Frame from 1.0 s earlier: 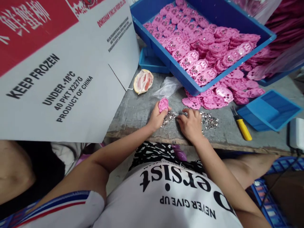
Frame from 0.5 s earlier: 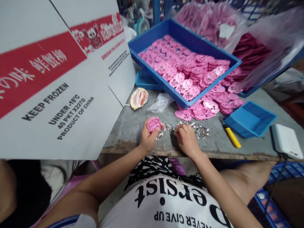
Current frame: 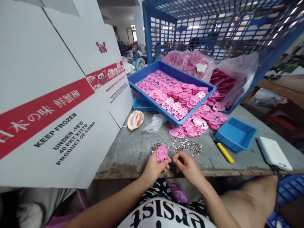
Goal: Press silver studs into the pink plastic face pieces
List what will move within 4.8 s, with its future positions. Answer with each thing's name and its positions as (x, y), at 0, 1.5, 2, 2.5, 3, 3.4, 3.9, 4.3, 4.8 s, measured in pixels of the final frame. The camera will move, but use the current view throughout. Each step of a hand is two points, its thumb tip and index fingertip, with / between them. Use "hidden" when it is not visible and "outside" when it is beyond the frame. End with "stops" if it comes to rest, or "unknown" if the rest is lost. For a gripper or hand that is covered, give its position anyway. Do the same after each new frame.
pink plastic face piece: (162, 153) (168, 160) (167, 155) (170, 156) (170, 162) (172, 164) stops
left hand: (170, 161)/(167, 156) (173, 170)/(173, 163) (173, 162)/(170, 157) (178, 161)/(174, 156) (168, 148)/(178, 164) (169, 150)/(178, 170) stops
right hand: (173, 159)/(174, 162) (176, 169)/(174, 171) (176, 161)/(176, 167) (181, 159)/(181, 164) (176, 163)/(178, 169) (175, 164)/(178, 170) stops

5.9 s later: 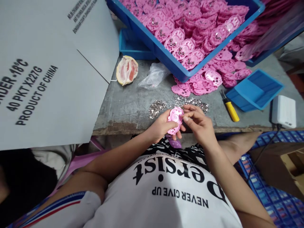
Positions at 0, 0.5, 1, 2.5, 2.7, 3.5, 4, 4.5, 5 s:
pink plastic face piece: (175, 120) (173, 114) (170, 117) (172, 116) (173, 115) (177, 117) (178, 116) (178, 118) (178, 122)
silver stud: hidden hidden hidden (189, 117) (188, 119) (184, 124) (182, 121) (181, 122) (180, 124)
left hand: (182, 125)/(181, 116) (177, 110)/(178, 111) (163, 105)/(176, 114) (181, 115)/(176, 114) (185, 119)/(178, 114) (189, 126)/(180, 116) (171, 106)/(186, 108) (168, 106)/(185, 110) (168, 107)/(188, 112)
right hand: (183, 117)/(183, 119) (195, 116)/(194, 118) (189, 115)/(188, 114) (190, 118)/(191, 116) (189, 119)/(191, 116) (184, 123)/(185, 127) (185, 120)/(185, 124) (183, 121)/(184, 125) (182, 122)/(184, 128)

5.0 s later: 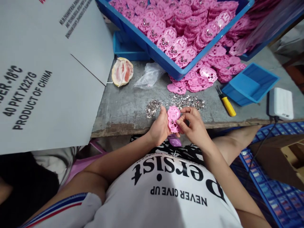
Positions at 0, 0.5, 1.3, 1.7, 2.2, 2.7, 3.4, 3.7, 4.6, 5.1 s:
pink plastic face piece: (174, 119) (174, 118) (171, 116) (168, 115) (165, 116) (152, 118) (148, 113) (148, 114) (150, 109) (139, 109)
left hand: (163, 105)/(184, 109) (165, 104)/(183, 108) (178, 124)/(176, 112) (173, 123)/(173, 112) (171, 122)/(171, 112) (159, 125)/(158, 118) (155, 118)/(153, 111) (154, 118)/(152, 111) (160, 115)/(155, 108) (147, 111)/(142, 106)
right hand: (178, 120)/(180, 125) (179, 119)/(180, 123) (183, 115)/(184, 118) (183, 115)/(184, 118) (181, 114)/(182, 117) (167, 104)/(165, 101) (164, 107)/(163, 106) (163, 107)/(164, 105) (164, 109)/(164, 108) (158, 106)/(157, 105)

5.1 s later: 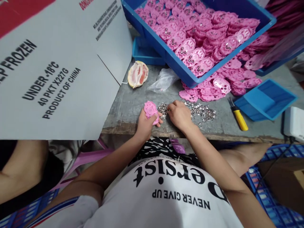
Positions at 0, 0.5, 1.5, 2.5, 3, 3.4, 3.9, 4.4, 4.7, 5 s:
pink plastic face piece: (151, 111) (155, 111) (157, 110) (165, 109) (168, 112) (160, 109) (165, 115) (165, 117) (172, 119) (170, 113)
left hand: (159, 114)/(154, 109) (163, 114)/(158, 108) (166, 113)/(161, 107) (180, 119)/(169, 111) (162, 101)/(174, 107) (153, 99)/(163, 105) (162, 107)/(168, 116) (162, 109)/(167, 116) (176, 112)/(174, 117) (174, 107)/(174, 111)
right hand: (169, 110)/(168, 110) (170, 108)/(172, 109) (175, 114)/(173, 109) (176, 116)/(178, 119) (180, 113)/(182, 119) (170, 108)/(168, 111) (195, 114)/(193, 113) (190, 122)/(187, 122) (186, 120)/(184, 122) (188, 122)/(184, 122)

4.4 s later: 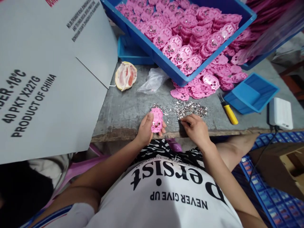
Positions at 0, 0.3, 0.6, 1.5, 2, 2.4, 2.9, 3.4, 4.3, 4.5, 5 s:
pink plastic face piece: (157, 120) (164, 120) (163, 114) (169, 118) (167, 118) (161, 118) (157, 110) (163, 116) (171, 114) (170, 113) (172, 116)
left hand: (153, 112)/(160, 118) (168, 113)/(167, 118) (165, 108)/(166, 112) (178, 119)/(173, 116) (178, 119)/(171, 116) (168, 118)/(165, 115) (164, 112)/(160, 108) (170, 118)/(167, 114) (180, 123)/(173, 113) (182, 121)/(173, 115) (164, 108)/(178, 108)

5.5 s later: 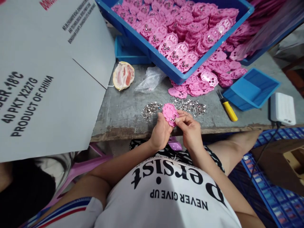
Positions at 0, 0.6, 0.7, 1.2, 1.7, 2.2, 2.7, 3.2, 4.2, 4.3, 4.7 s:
pink plastic face piece: (170, 115) (170, 111) (168, 108) (165, 13) outside (135, 17) hidden hidden hidden hidden hidden
pink plastic face piece: hidden hidden hidden hidden hidden hidden hidden hidden (199, 118) (190, 120) (173, 118)
left hand: (160, 108)/(176, 105) (174, 112)/(175, 106) (176, 112)/(172, 104) (164, 27)/(159, 13) (129, 3)/outside (134, 23)/(135, 14) (148, 8)/(143, 5) (210, 88)/(211, 87) (192, 126)/(193, 105) (192, 126)/(190, 111) (180, 118)/(177, 118)
right hand: (175, 119)/(176, 123) (190, 115)/(190, 116) (196, 115)/(196, 116) (194, 118)/(193, 120) (192, 119)/(191, 120) (191, 120)/(190, 120) (193, 117)/(191, 118) (195, 117)/(192, 119) (203, 127)/(196, 130) (197, 129)/(190, 132) (198, 122)/(196, 121)

